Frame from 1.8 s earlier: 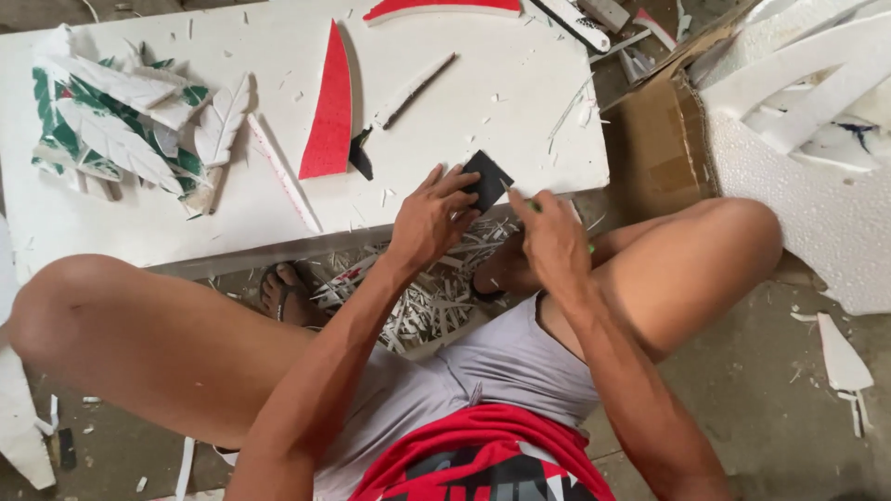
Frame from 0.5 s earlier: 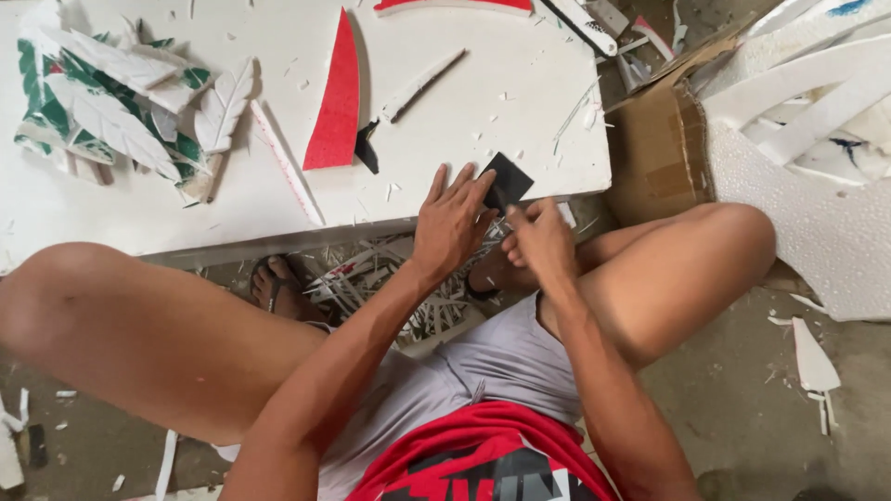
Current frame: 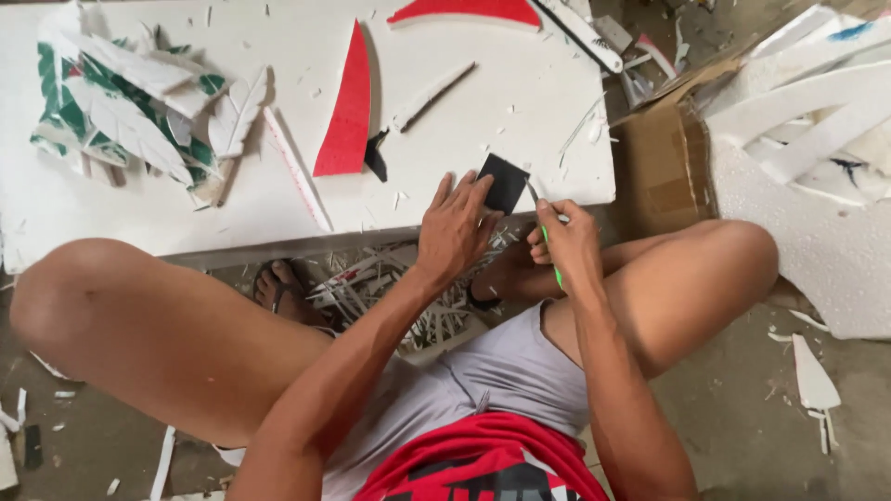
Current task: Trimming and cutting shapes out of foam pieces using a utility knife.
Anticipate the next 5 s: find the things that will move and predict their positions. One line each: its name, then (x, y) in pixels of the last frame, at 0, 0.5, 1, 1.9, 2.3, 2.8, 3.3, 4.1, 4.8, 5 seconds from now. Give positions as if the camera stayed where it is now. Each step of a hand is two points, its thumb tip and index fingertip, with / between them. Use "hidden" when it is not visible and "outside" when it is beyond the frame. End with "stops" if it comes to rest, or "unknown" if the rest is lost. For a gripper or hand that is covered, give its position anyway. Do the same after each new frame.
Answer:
green utility knife: (544, 228) (531, 197) (516, 186) (515, 190) (548, 242) (513, 214) (506, 206) (503, 209) (526, 129) (533, 104)
long tapered red foam piece: (347, 111) (347, 111) (347, 111) (347, 111) (347, 111) (347, 111) (347, 111) (347, 111) (361, 69) (350, 104)
black sandpaper square: (503, 184) (501, 183) (500, 181) (501, 186) (506, 194) (498, 185) (499, 185) (497, 192) (501, 174) (508, 145)
left hand: (501, 213)/(492, 175) (493, 206)/(491, 179) (494, 206)/(491, 179) (488, 212)/(490, 183) (493, 217)/(493, 206) (496, 209)/(491, 194) (491, 217)/(491, 199) (496, 218)/(485, 201) (372, 101)/(345, 84) (369, 126)/(339, 111)
right hand: (544, 205)/(539, 213) (536, 207)/(528, 185) (525, 210)/(512, 184) (514, 216)/(512, 193) (552, 207)/(545, 201) (514, 203)/(510, 183) (511, 232)/(504, 211) (520, 249)/(505, 213) (497, 184)/(515, 156) (522, 124)/(534, 81)

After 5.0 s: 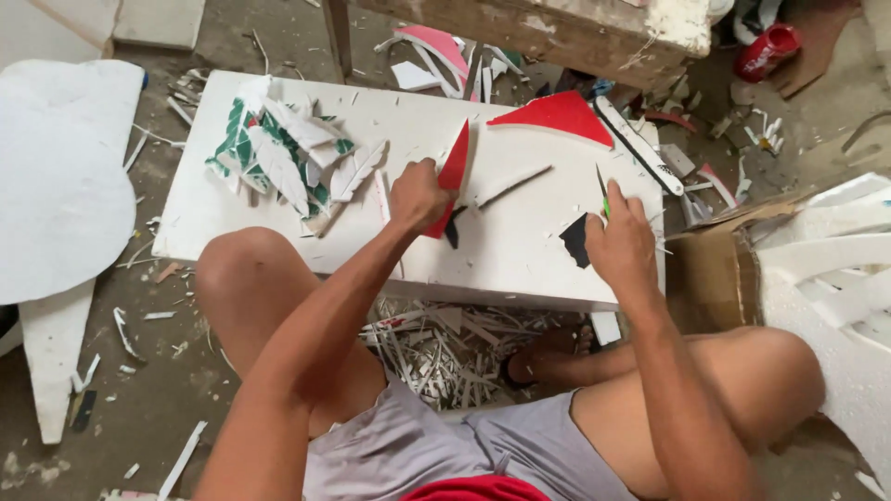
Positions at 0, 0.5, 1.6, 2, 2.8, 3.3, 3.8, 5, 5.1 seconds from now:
green utility knife: (606, 203) (537, 162) (491, 138) (473, 144) (465, 149) (463, 167) (469, 196) (551, 99) (521, 108)
long tapered red foam piece: (451, 177) (458, 150) (465, 185) (466, 187) (462, 184) (454, 171) (455, 157) (431, 167) (437, 171)
left hand: (459, 196)/(438, 180) (459, 154)/(455, 143) (448, 158)/(446, 157) (456, 167)/(453, 161) (456, 162)/(452, 156) (447, 153)/(446, 147) (439, 136)/(437, 129) (417, 126)/(422, 122) (424, 133)/(428, 128)
right hand: (593, 218)/(610, 185) (512, 170)/(532, 150) (499, 157)/(495, 134) (477, 175)/(478, 141) (472, 185)/(470, 143) (465, 207)/(468, 167) (472, 237)/(475, 195) (555, 129)/(558, 88) (528, 140)/(526, 101)

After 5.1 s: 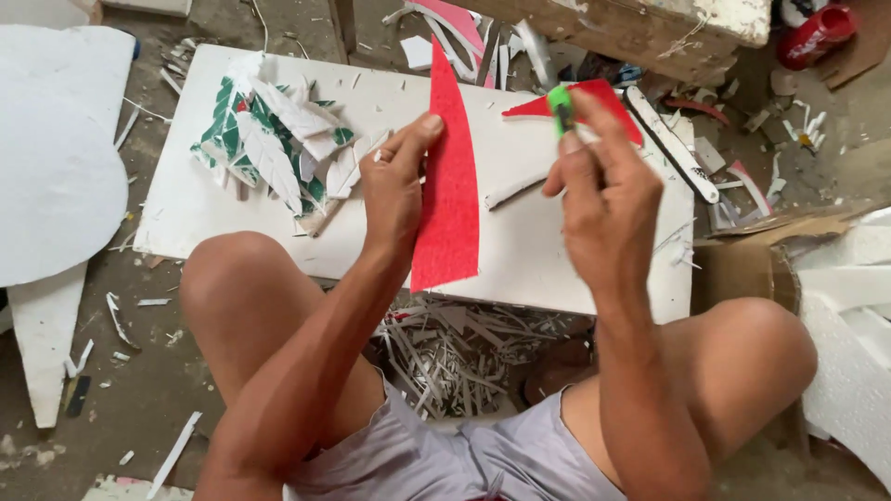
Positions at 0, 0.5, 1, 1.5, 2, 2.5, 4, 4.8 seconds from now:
green utility knife: (560, 103) (514, 109) (509, 111) (508, 124) (505, 131) (489, 145) (476, 194) (462, 221)
long tapered red foam piece: (450, 181) (473, 197) (479, 199) (476, 194) (475, 188) (464, 172) (453, 165) (442, 155)
left hand: (435, 127)/(440, 116) (467, 150)/(469, 132) (476, 155)/(474, 133) (472, 152)/(475, 131) (468, 141)/(472, 119) (453, 123)/(458, 101) (439, 110)/(445, 88) (416, 96)/(423, 73)
right hand: (565, 145)/(565, 94) (524, 140)/(523, 105) (521, 143)/(522, 107) (521, 153)/(521, 121) (515, 166)/(517, 129) (501, 183)/(502, 145) (490, 234)/(488, 193) (477, 260)/(475, 220)

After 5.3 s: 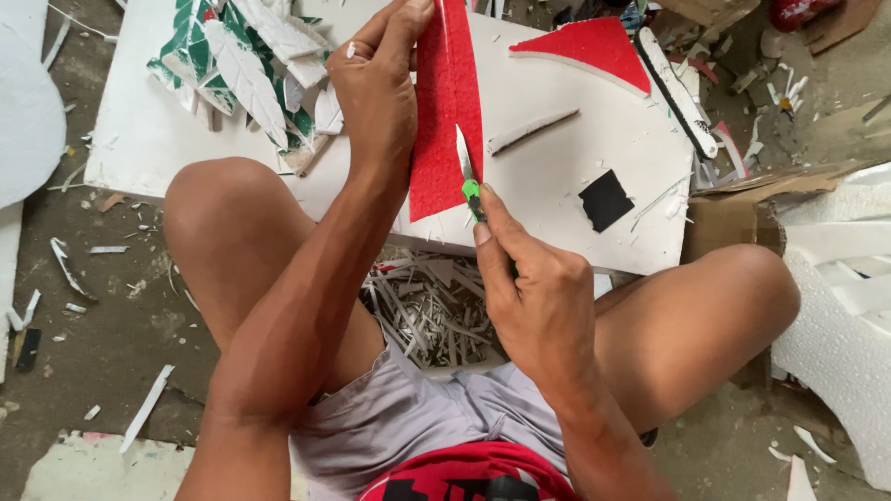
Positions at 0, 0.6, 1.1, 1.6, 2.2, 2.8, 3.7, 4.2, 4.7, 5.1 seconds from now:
green utility knife: (472, 192) (456, 217) (489, 214) (529, 98) (549, 90) (527, 115) (426, 158) (482, 168) (449, 154) (438, 164)
long tapered red foam piece: (445, 89) (423, 74) (404, 40) (498, 119) (482, 104) (409, 53) (360, 31) (334, 27) (384, 42) (378, 40)
thin red foam sliver: hidden hidden hidden hidden (523, 130) (587, 71) (522, 148) stops
left hand: (416, 8)/outside (377, 3)/(401, 29) outside (496, 82)/(483, 79) (479, 68)/(459, 59) (362, 1)/outside outside outside outside outside
right hand: (483, 235)/(483, 194) (467, 260)/(467, 217) (497, 258)/(502, 214) (484, 128)/(515, 104) (539, 108)/(528, 110) (523, 145)/(541, 100) (445, 212)/(438, 155) (481, 202)/(493, 153) (457, 188)/(458, 148) (449, 196)/(446, 158)

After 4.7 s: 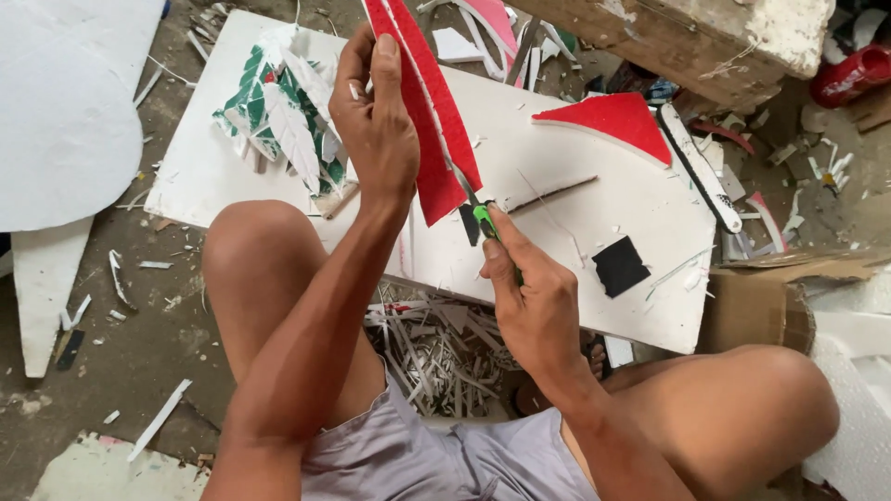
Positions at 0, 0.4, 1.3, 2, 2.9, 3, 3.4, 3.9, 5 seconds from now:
green utility knife: (482, 217) (470, 226) (553, 200) (477, 229) (461, 214) (457, 218) (460, 235) (571, 204) (539, 143)
long tapered red foam piece: (429, 111) (423, 109) (473, 134) (436, 120) (426, 111) (424, 109) (420, 108) (490, 160) (494, 166)
left hand: (386, 52)/(390, 22) (380, 52)/(386, 22) (443, 85)/(442, 61) (408, 67)/(403, 39) (391, 54)/(382, 18) (391, 52)/(379, 15) (384, 48)/(371, 13) (478, 111)/(476, 98) (501, 122)/(490, 99)
right hand: (487, 250)/(491, 211) (478, 258)/(478, 220) (543, 220)/(548, 194) (484, 254)/(485, 221) (468, 257)/(470, 207) (464, 257)/(464, 212) (473, 275)/(469, 231) (541, 218)/(559, 197) (537, 173)/(545, 130)

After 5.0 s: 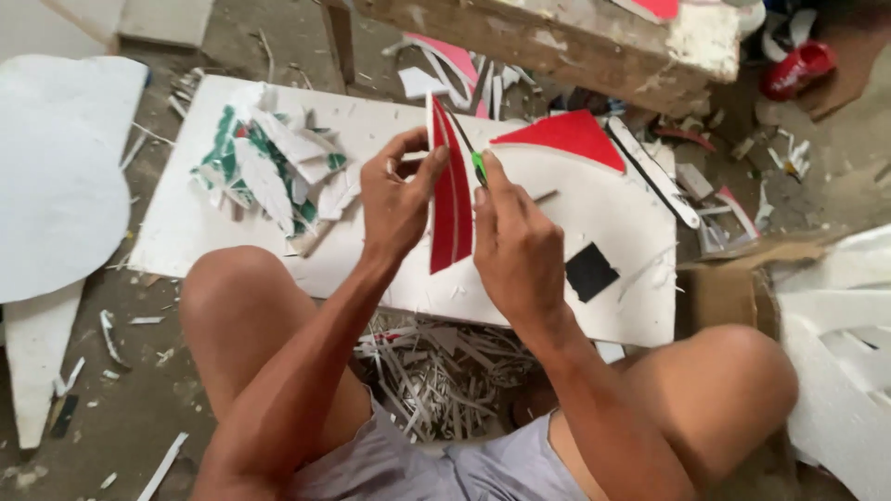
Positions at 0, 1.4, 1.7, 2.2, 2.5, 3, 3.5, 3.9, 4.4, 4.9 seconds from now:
green utility knife: (479, 166) (485, 185) (525, 179) (491, 183) (490, 187) (521, 165) (479, 186) (480, 184) (496, 178) (479, 186)
long tapered red foam piece: (450, 191) (458, 193) (462, 190) (465, 195) (467, 200) (466, 201) (455, 191) (458, 188) (454, 183) (460, 190)
left hand: (449, 151)/(438, 132) (462, 160)/(455, 141) (462, 151)/(455, 131) (464, 163)/(457, 141) (471, 167)/(465, 146) (455, 151)/(444, 138) (448, 150)/(437, 135) (460, 157)/(451, 142) (434, 140)/(424, 128) (452, 150)/(445, 136)
right hand: (481, 192)/(483, 154) (493, 214)/(489, 179) (536, 202)/(530, 169) (508, 199)/(491, 175) (503, 204)/(492, 177) (524, 195)/(528, 157) (487, 216)/(481, 180) (488, 217)/(482, 181) (513, 205)/(498, 176) (504, 208)/(483, 182)

